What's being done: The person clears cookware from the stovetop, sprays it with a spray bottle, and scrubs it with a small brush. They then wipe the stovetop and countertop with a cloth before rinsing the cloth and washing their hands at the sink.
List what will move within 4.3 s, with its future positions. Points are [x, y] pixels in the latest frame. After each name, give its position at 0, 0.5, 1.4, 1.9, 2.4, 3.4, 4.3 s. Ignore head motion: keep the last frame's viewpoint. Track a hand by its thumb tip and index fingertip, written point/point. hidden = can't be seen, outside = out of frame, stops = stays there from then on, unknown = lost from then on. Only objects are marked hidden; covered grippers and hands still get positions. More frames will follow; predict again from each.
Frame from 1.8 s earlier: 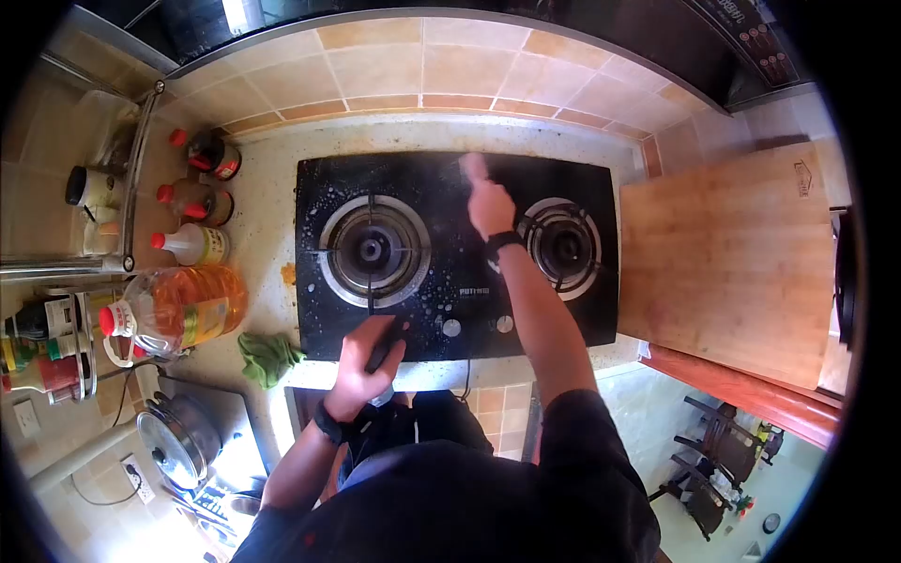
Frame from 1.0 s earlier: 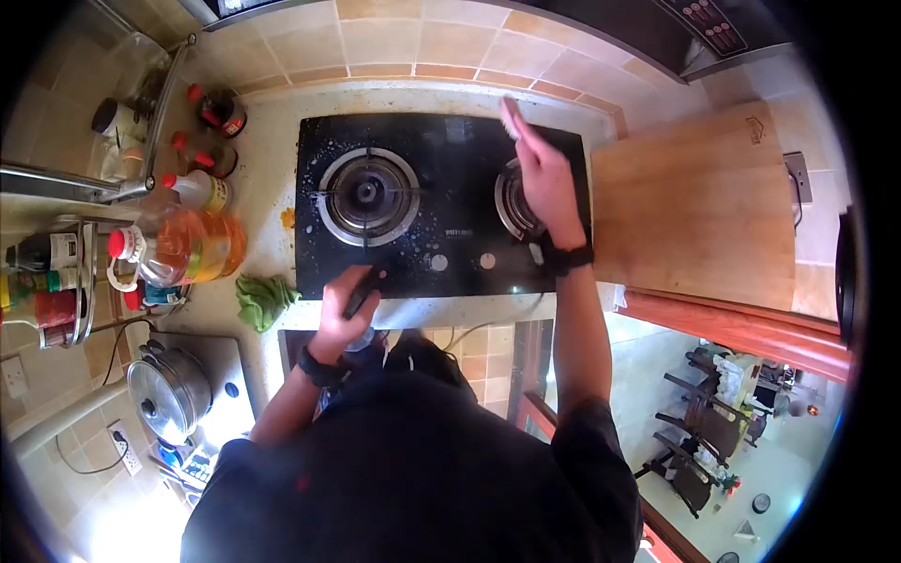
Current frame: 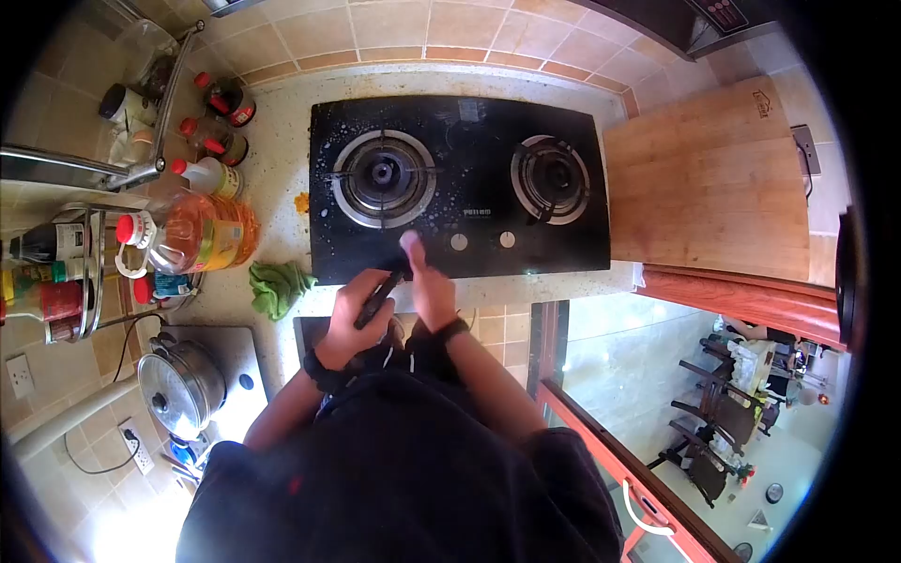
small pink brush: [415, 252] [446, 223] [423, 266] [457, 251] [395, 250] [291, 223] [291, 223]
green cloth: [280, 287] [280, 287] [280, 287] [280, 287] [280, 287] [272, 285] [352, 254]
clear spray bottle with black trigger: [376, 305] [356, 317] [359, 316] [359, 313] [345, 319] [268, 388] [308, 355]
left hand: [385, 299]/[394, 278] [366, 311]/[375, 288] [366, 311]/[375, 288] [365, 307]/[374, 285] [354, 314]/[354, 288] [266, 385]/[261, 364] [307, 347]/[311, 324]
right hand: [423, 269]/[418, 234] [457, 239]/[440, 223] [432, 283]/[422, 254] [459, 277]/[457, 245] [411, 270]/[392, 240] [281, 300]/[267, 286] [358, 276]/[358, 252]

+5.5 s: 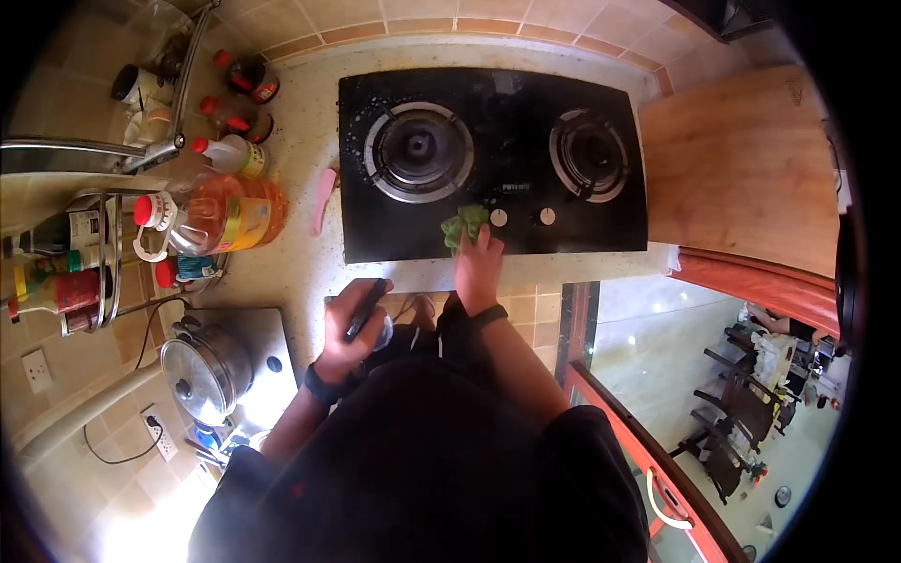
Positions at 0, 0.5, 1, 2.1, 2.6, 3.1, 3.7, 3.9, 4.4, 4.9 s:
green cloth: [465, 225] [477, 178] [493, 151] [507, 114] [519, 209] [484, 243] [479, 207] [506, 105] [462, 99] [387, 92]
clear spray bottle with black trigger: [372, 318] [376, 313] [376, 309] [392, 286] [379, 302] [381, 298] [368, 287] [360, 282] [348, 274] [339, 272]
left hand: [376, 315]/[385, 291] [386, 306]/[394, 280] [384, 305]/[389, 279] [393, 286]/[392, 256] [384, 302]/[390, 268] [385, 292]/[397, 264] [372, 281]/[377, 250] [365, 280]/[366, 249] [353, 271]/[347, 244] [346, 266]/[336, 237]
right hand: [464, 251]/[465, 229] [475, 188]/[479, 179] [495, 164]/[492, 142] [514, 131]/[504, 108] [513, 234]/[512, 220] [468, 269]/[467, 255] [482, 193]/[478, 178] [514, 92]/[513, 75] [447, 88]/[444, 75] [368, 85]/[367, 55]

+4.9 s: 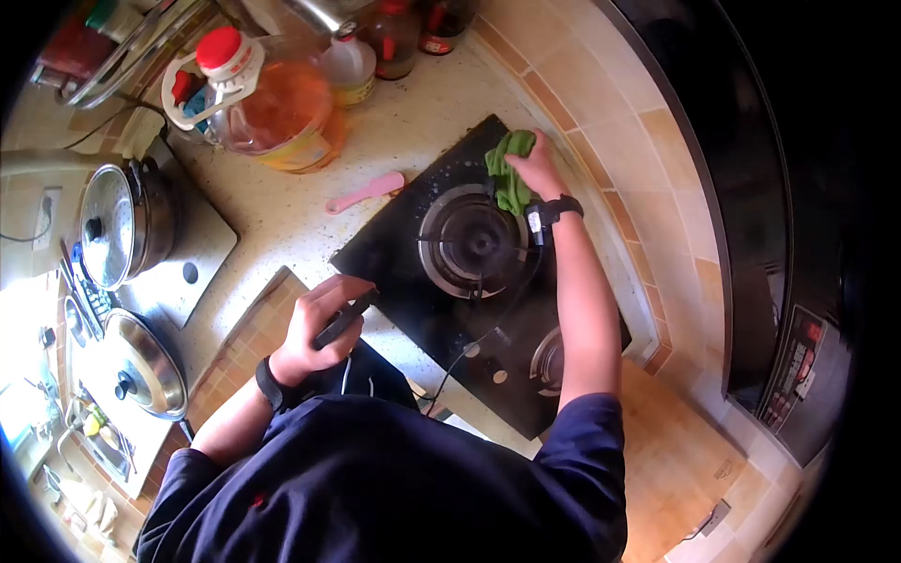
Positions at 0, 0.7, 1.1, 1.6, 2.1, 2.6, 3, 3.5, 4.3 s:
green cloth: [510, 169] [422, 155] [389, 188] [364, 249] [487, 400] [507, 409] [508, 391] [521, 388] [592, 291]
clear spray bottle with black trigger: [343, 324] [304, 322] [303, 343] [260, 332] [313, 347] [368, 382] [415, 415] [466, 442] [463, 449]
left hand: [353, 322]/[369, 292] [339, 332]/[350, 301] [323, 341]/[334, 312] [270, 331]/[280, 308] [323, 358]/[347, 344] [379, 388]/[403, 374] [423, 401]/[453, 385] [475, 435]/[493, 422] [467, 448]/[483, 430]
right hand: [508, 152]/[535, 128] [427, 178]/[413, 156] [381, 208]/[371, 195] [381, 259]/[393, 238] [496, 421]/[522, 405] [513, 417]/[538, 424] [480, 396]/[508, 387] [505, 399]/[519, 386] [586, 277]/[599, 272]

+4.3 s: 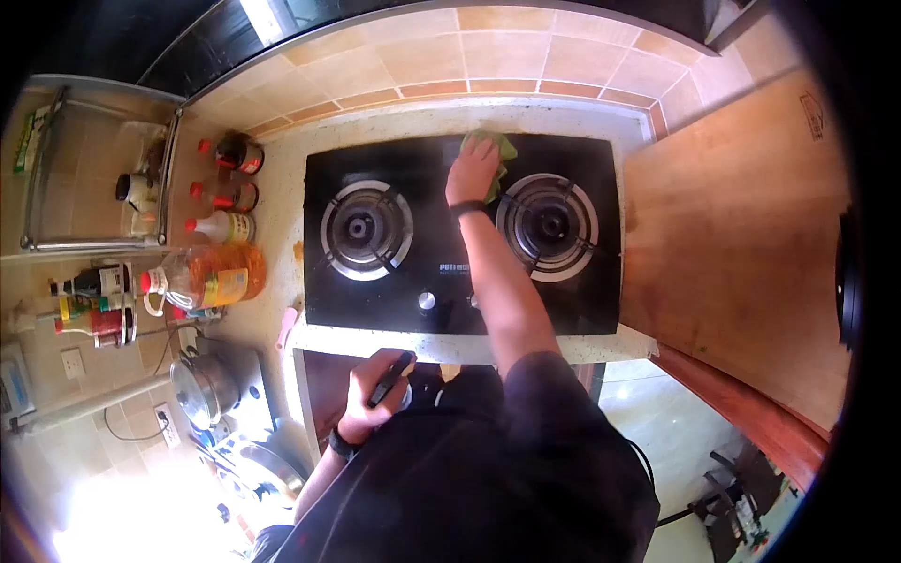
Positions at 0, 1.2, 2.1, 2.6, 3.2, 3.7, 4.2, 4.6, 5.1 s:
green cloth: [490, 155] [385, 308] [322, 341] [343, 316] [345, 311] [344, 311] [341, 313] [268, 299] [279, 191]
clear spray bottle with black trigger: [394, 387] [330, 416] [269, 406] [303, 317] [295, 318] [298, 330] [303, 345] [285, 376] [287, 405]
left hand: [401, 384]/[408, 359] [336, 418]/[342, 399] [270, 395]/[269, 381] [293, 275]/[295, 275] [288, 271]/[290, 268] [289, 276]/[291, 274] [290, 280]/[293, 277] [276, 352]/[276, 340] [289, 403]/[283, 383]
right hand: [465, 154]/[475, 138] [387, 324]/[374, 302] [329, 333]/[318, 312] [351, 325]/[334, 307] [351, 325]/[334, 307] [352, 325]/[335, 306] [350, 324]/[333, 307] [274, 290]/[252, 275] [286, 193]/[277, 176]

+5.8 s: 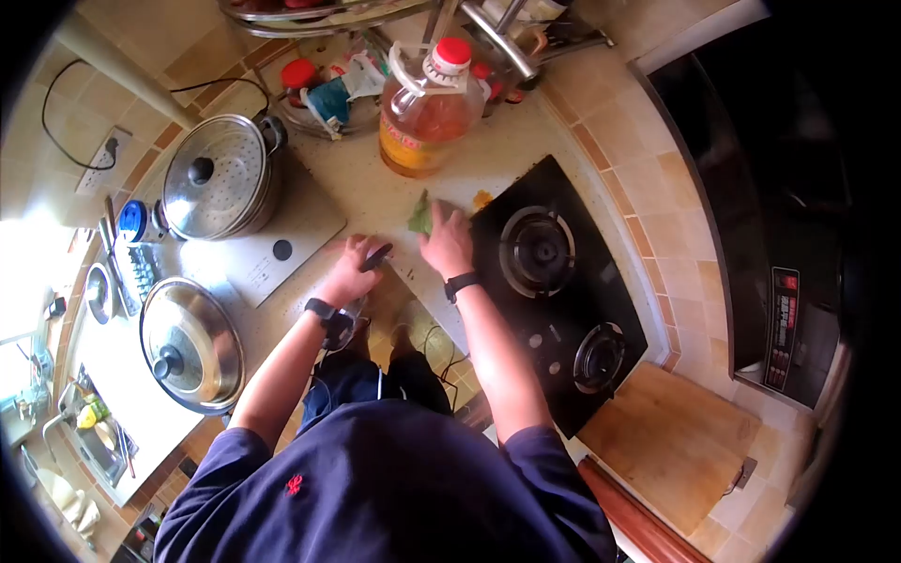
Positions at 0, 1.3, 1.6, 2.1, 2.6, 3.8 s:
green cloth: [422, 215] [353, 301] [412, 325] [495, 421] [576, 415] [540, 392]
clear spray bottle with black trigger: [349, 307] [365, 400] [373, 391] [404, 399] [424, 431] [466, 458]
left hand: [377, 272]/[383, 244] [325, 363]/[309, 325] [358, 336]/[357, 300] [434, 349]/[454, 323] [437, 380]/[450, 357] [456, 411]/[466, 382]
right hand: [424, 234]/[435, 206] [353, 316]/[353, 300] [405, 310]/[414, 290] [505, 416]/[524, 410] [588, 408]/[604, 412] [525, 405]/[538, 391]

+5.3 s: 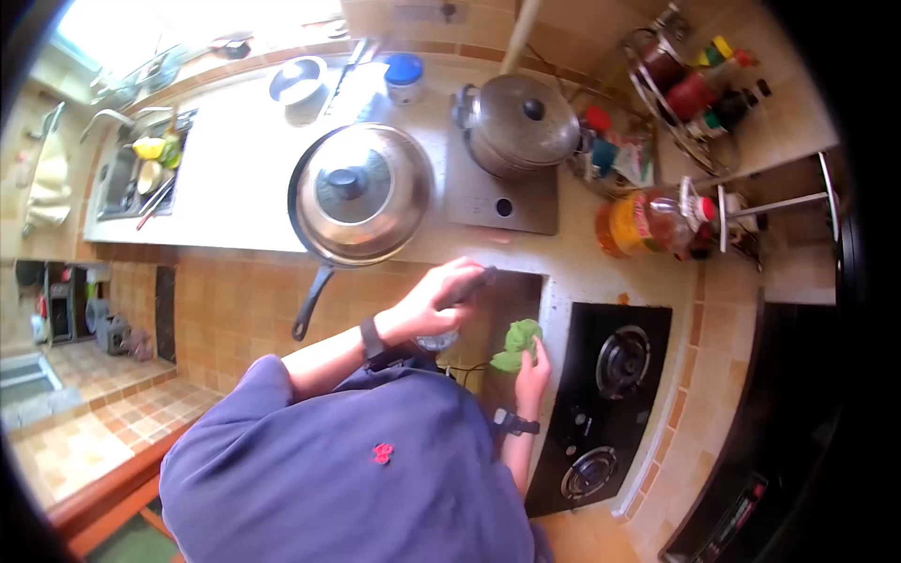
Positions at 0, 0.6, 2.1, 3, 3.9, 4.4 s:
green cloth: [517, 343] [504, 311] [549, 354] [554, 426] [538, 366] [435, 267]
clear spray bottle with black trigger: [445, 318] [232, 228] [245, 219] stops
wok with steel lid: [360, 194] [360, 194] [432, 253] [656, 355] [647, 372] [647, 372]
left hand: [469, 308]/[487, 280] [217, 194]/[226, 204] [329, 350]/[319, 351] [580, 359]/[577, 350] [560, 375]/[555, 356] [278, 269]/[263, 259]
right hand: [527, 352]/[534, 337] [514, 321]/[516, 303] [552, 361]/[563, 350] [555, 433]/[562, 430] [540, 371]/[545, 359] [443, 269]/[447, 252]

